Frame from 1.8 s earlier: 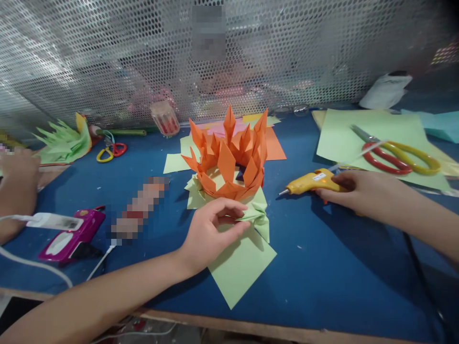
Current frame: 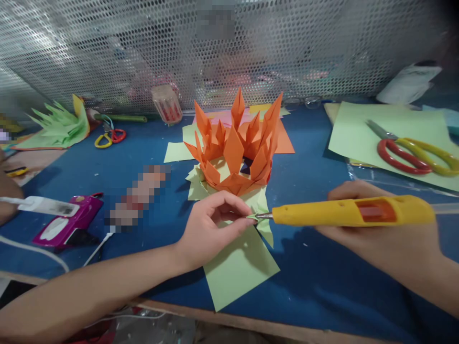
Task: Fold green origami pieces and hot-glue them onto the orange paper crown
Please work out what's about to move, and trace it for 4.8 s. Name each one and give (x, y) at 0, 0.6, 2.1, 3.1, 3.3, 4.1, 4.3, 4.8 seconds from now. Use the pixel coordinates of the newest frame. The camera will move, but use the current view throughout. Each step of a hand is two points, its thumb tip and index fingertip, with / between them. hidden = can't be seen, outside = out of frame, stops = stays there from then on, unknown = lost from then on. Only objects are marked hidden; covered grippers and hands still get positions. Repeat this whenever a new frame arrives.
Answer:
yellow hot glue gun: (355, 212) (348, 205) (344, 182) (343, 191) (344, 192) (338, 205) (340, 207) (341, 209)
folded green origami piece: (261, 219) (259, 214) (246, 216) (256, 219) (257, 219) stops
left hand: (255, 222)/(248, 217) (253, 218)/(246, 213) (237, 211)/(234, 204) (244, 218)/(241, 201) (245, 218)/(237, 203) (251, 220)/(238, 197) stops
right hand: (314, 213)/(326, 208) (313, 209)/(318, 202) (314, 197)/(320, 197) (312, 205)/(319, 204) (311, 205)/(320, 206) (304, 214)/(320, 220) (304, 216)/(316, 219) (305, 219)/(303, 210)

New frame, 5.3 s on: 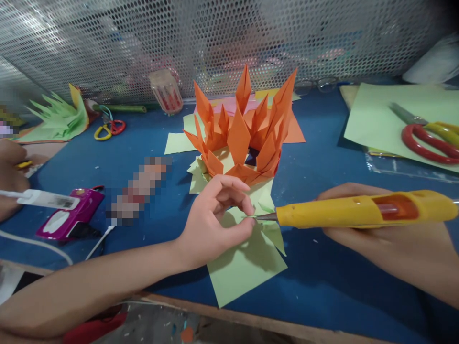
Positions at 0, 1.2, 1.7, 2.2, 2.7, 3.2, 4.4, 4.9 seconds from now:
yellow hot glue gun: (366, 210) (370, 214) (369, 213) (372, 211) (377, 209) (382, 206) (395, 201) (396, 198)
folded green origami piece: (266, 221) (268, 226) (268, 225) (268, 224) (271, 222) (271, 220) (265, 213) (263, 211)
right hand: (315, 218)/(317, 209) (317, 214)/(317, 202) (313, 215)/(321, 206) (316, 214)/(325, 206) (321, 207)/(328, 205) (321, 207)/(332, 204) (335, 202)/(343, 198) (336, 200)/(343, 195)

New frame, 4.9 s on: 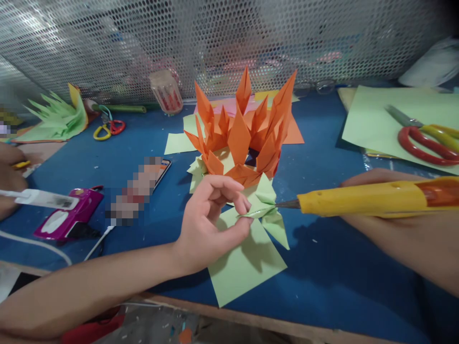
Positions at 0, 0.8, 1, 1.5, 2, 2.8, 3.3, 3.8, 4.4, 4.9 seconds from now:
yellow hot glue gun: (395, 198) (396, 196) (396, 195) (397, 194) (396, 196) (396, 196) (393, 201) (391, 204) (369, 158) (367, 166)
folded green origami piece: (265, 210) (262, 209) (263, 208) (263, 209) (265, 210) (262, 207) (259, 203) (259, 203) (267, 217) (259, 215)
left hand: (251, 220)/(245, 196) (249, 218)/(241, 194) (249, 218)/(241, 194) (251, 219)/(243, 194) (251, 221)/(246, 197) (250, 216)/(242, 193) (249, 212)/(240, 188) (249, 212)/(241, 188) (250, 223)/(247, 201) (248, 223)/(237, 204)
right hand: (336, 199)/(343, 195) (336, 196)/(346, 194) (336, 196)/(345, 194) (339, 196)/(348, 195) (338, 196)/(346, 196) (338, 196)/(348, 195) (341, 198)/(347, 197) (341, 198)/(345, 199) (329, 177)/(343, 186) (351, 166)/(390, 173)

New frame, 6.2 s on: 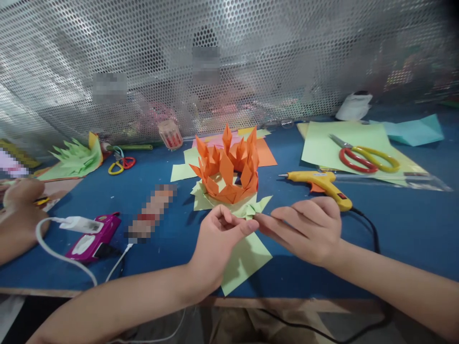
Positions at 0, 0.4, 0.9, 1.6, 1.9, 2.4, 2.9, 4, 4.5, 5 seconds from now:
folded green origami piece: (252, 210) (263, 207) (265, 210) (264, 208) (263, 208) (262, 201) (257, 201) stops
orange paper crown: (227, 172) (227, 172) (227, 172) (227, 172) (230, 171) (241, 176) stops
left hand: (261, 219)/(228, 225) (270, 219)/(229, 230) (272, 224)/(236, 235) (225, 169)/(216, 153) (213, 175)/(211, 176) (258, 175)/(244, 164) (267, 129)/(262, 163) (261, 136)/(274, 178) (265, 134)/(263, 173) unknown
right hand: (258, 216)/(262, 219) (263, 215)/(269, 216) (264, 221)/(271, 220) (263, 210)/(272, 218) (264, 208)/(270, 217) (266, 199)/(269, 206) (260, 198)/(264, 204) stops

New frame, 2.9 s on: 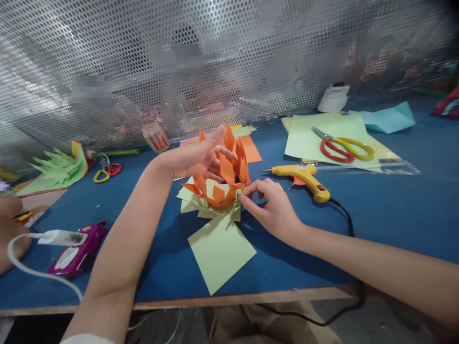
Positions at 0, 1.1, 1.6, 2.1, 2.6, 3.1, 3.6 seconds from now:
left hand: (235, 129)/(239, 162) (234, 136)/(252, 176) (236, 134)/(242, 172) unknown
right hand: (241, 196)/(245, 202) (241, 197)/(247, 202) (242, 198)/(246, 202) (240, 199)/(244, 202) (240, 200)/(245, 202) (237, 207)/(244, 202) (239, 204)/(243, 202)

